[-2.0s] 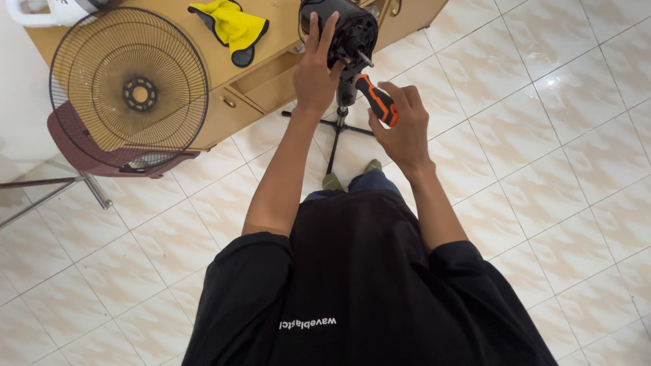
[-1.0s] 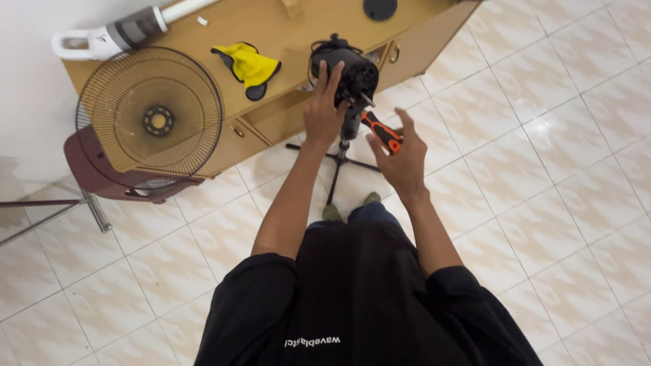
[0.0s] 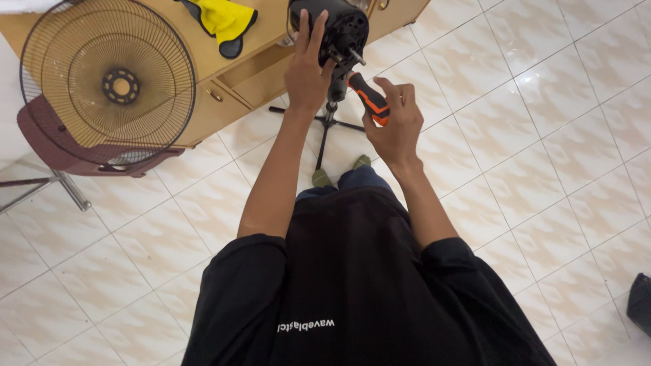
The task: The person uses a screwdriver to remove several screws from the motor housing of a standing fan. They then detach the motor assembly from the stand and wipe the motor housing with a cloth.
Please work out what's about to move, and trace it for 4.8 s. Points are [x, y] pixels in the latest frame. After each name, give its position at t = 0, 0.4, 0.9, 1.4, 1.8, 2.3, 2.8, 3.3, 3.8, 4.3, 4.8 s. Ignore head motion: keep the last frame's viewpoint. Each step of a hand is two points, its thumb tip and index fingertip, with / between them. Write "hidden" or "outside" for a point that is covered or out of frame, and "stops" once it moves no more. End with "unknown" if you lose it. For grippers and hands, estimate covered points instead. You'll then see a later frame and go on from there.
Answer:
orange and black screwdriver: [366, 95] [363, 93] [363, 96] [366, 90] [376, 86] [383, 87] [386, 88] [384, 92] [391, 94] [395, 81] outside
black fan motor housing: [332, 24] [332, 28] [330, 31] [335, 27] [339, 30] [343, 36] stops
left hand: [334, 60]/[323, 15] [333, 59]/[321, 16] [331, 61]/[317, 20] [337, 50]/[316, 12] [333, 58]/[315, 18] [333, 63]/[314, 24] [334, 62]/[313, 26] [334, 61]/[313, 27] [321, 69]/[290, 50] [310, 59]/[315, 55] [266, 17]/[263, 13]
right hand: [367, 104]/[376, 79] [360, 104]/[371, 73] [355, 110]/[374, 89] [365, 100]/[384, 61] [371, 103]/[391, 63] [382, 100]/[397, 61] [386, 100]/[397, 65] [387, 102]/[391, 84] [399, 107]/[402, 88] [411, 91]/[407, 73] [466, 2]/[444, 1]

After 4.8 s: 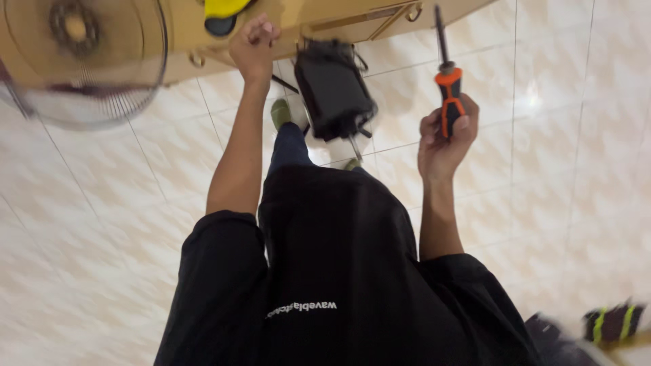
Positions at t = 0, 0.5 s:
orange and black screwdriver: [449, 86] [443, 100]
left hand: [267, 17]/[266, 10] outside
right hand: [472, 118]/[456, 94] [455, 124]/[446, 113]

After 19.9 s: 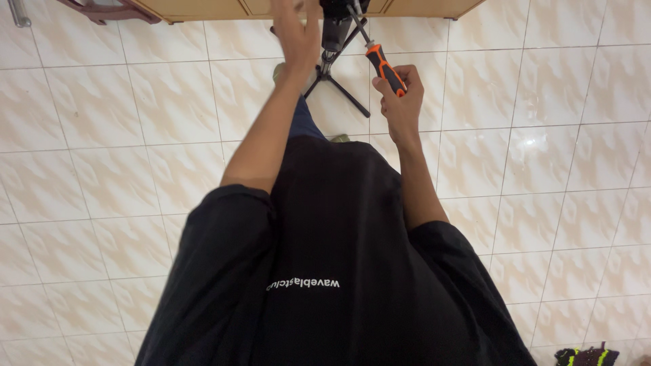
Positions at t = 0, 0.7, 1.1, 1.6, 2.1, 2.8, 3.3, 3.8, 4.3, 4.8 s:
orange and black screwdriver: [380, 62] [390, 65] [387, 63] [386, 62] [387, 63] [387, 63] [391, 63] [389, 62] [388, 65] [393, 69]
black fan motor housing: [341, 6] [335, 19] [334, 15] [334, 11] hidden hidden hidden [335, 9] [333, 13] [334, 15]
left hand: outside [346, 36]/[346, 4] [349, 37]/[339, 1] [344, 9]/outside outside/[320, 11] outside/[327, 3] outside/[323, 10] outside/[320, 15] outside/[318, 15] [333, 1]/[318, 12]
right hand: [371, 69]/[386, 68] [384, 76]/[399, 77] [382, 76]/[396, 75] [381, 76]/[396, 74] [382, 76]/[397, 74] [382, 75]/[397, 74] [386, 76]/[400, 74] [385, 76]/[400, 73] [384, 79]/[399, 76] [389, 81]/[402, 80]

